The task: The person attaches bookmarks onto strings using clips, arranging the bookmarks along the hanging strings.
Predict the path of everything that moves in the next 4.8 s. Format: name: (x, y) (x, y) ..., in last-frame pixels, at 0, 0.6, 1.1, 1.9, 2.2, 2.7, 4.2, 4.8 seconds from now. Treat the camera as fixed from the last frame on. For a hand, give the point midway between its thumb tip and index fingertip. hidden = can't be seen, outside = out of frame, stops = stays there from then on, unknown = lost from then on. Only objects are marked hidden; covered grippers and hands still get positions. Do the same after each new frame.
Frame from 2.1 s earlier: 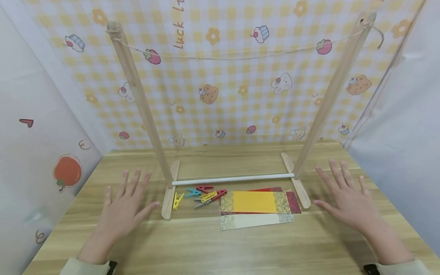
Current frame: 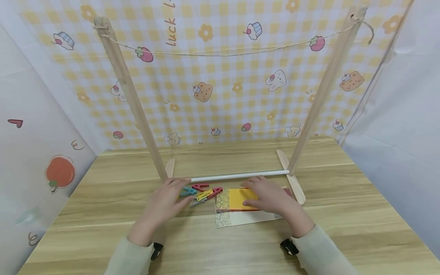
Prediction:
yellow bookmark: (242, 199) (242, 199) (240, 197) (239, 198) (238, 198) (239, 198) (254, 204) (257, 204)
yellow clip: (204, 195) (204, 195) (204, 195) (203, 196) (204, 195) (203, 194) (203, 192) (206, 185)
left hand: (190, 190) (198, 193) (199, 197) (199, 198) (198, 198) (196, 199) (195, 194) (200, 188)

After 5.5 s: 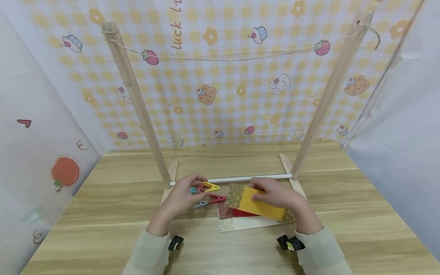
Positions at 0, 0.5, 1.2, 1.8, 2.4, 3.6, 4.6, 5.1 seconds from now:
yellow bookmark: (260, 204) (260, 200) (259, 193) (263, 185) (265, 177) (277, 158) (295, 140) (302, 130)
yellow clip: (210, 186) (210, 183) (211, 181) (214, 182) (214, 181) (221, 153) (237, 120) (250, 104)
left hand: (205, 190) (204, 185) (207, 181) (212, 183) (212, 180) (217, 152) (234, 118) (249, 101)
right hand: (250, 198) (251, 195) (251, 188) (258, 178) (262, 170) (279, 147) (303, 128) (311, 118)

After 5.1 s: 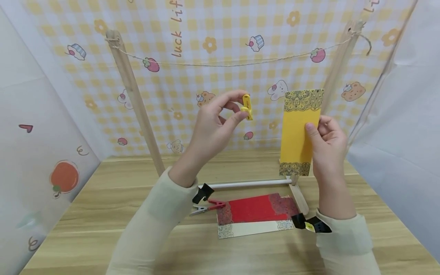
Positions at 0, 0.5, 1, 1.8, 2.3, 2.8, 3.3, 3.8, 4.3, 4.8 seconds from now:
yellow bookmark: (299, 133) (302, 127) (305, 119) (307, 114) (305, 113) (305, 111) (310, 110) (311, 108) (312, 104) (315, 105)
yellow clip: (247, 107) (259, 86) (267, 60) (282, 37) (297, 39) (307, 45) (315, 47) (316, 54) (319, 54) (319, 58)
left hand: (247, 104) (260, 82) (269, 52) (285, 27) (300, 28) (310, 33) (319, 36) (320, 43) (321, 42) (316, 41)
right hand: (308, 121) (312, 113) (315, 104) (315, 96) (314, 95) (314, 94) (318, 91) (319, 90) (323, 93) (325, 95)

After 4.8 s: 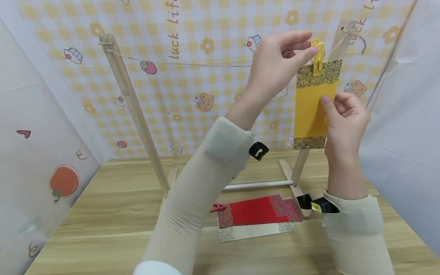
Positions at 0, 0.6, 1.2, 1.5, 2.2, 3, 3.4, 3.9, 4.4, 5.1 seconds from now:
yellow bookmark: (315, 105) (314, 112) (305, 109) stops
left hand: (315, 41) (304, 50) (282, 85) (252, 112) (204, 167) (207, 198) (207, 203) (212, 207) (211, 209) (210, 213)
right hand: (325, 95) (327, 102) (337, 119) (327, 138) (278, 175) (265, 197) (267, 201) (267, 205) (267, 207) (269, 212)

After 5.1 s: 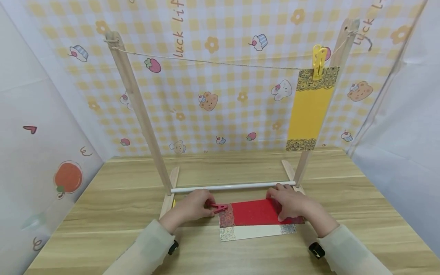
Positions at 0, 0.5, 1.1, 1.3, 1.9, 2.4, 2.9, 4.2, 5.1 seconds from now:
red bookmark: (254, 212) (257, 211) (258, 209) (259, 210) (260, 210) (261, 207) (261, 202) (261, 174) (269, 151)
red clip: (219, 208) (219, 205) (218, 198) (217, 197) (213, 194) (213, 193) (209, 187) (211, 165) (214, 140)
left hand: (212, 212) (213, 209) (212, 202) (211, 200) (209, 198) (209, 195) (207, 189) (205, 162) (208, 137)
right hand: (271, 213) (272, 211) (273, 203) (274, 203) (274, 205) (275, 203) (278, 199) (282, 182) (288, 166)

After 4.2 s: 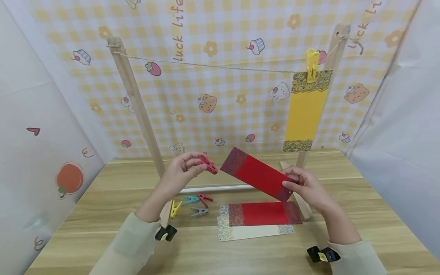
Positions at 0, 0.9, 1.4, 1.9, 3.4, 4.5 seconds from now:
red bookmark: (258, 174) (265, 151) (268, 135) (281, 126) (286, 119) (283, 119)
red clip: (208, 164) (210, 139) (213, 119) (223, 89) (268, 55) (279, 67)
left hand: (203, 162) (206, 137) (210, 116) (220, 85) (270, 50) (280, 61)
right hand: (279, 182) (284, 167) (285, 155) (293, 148) (294, 144) (291, 145)

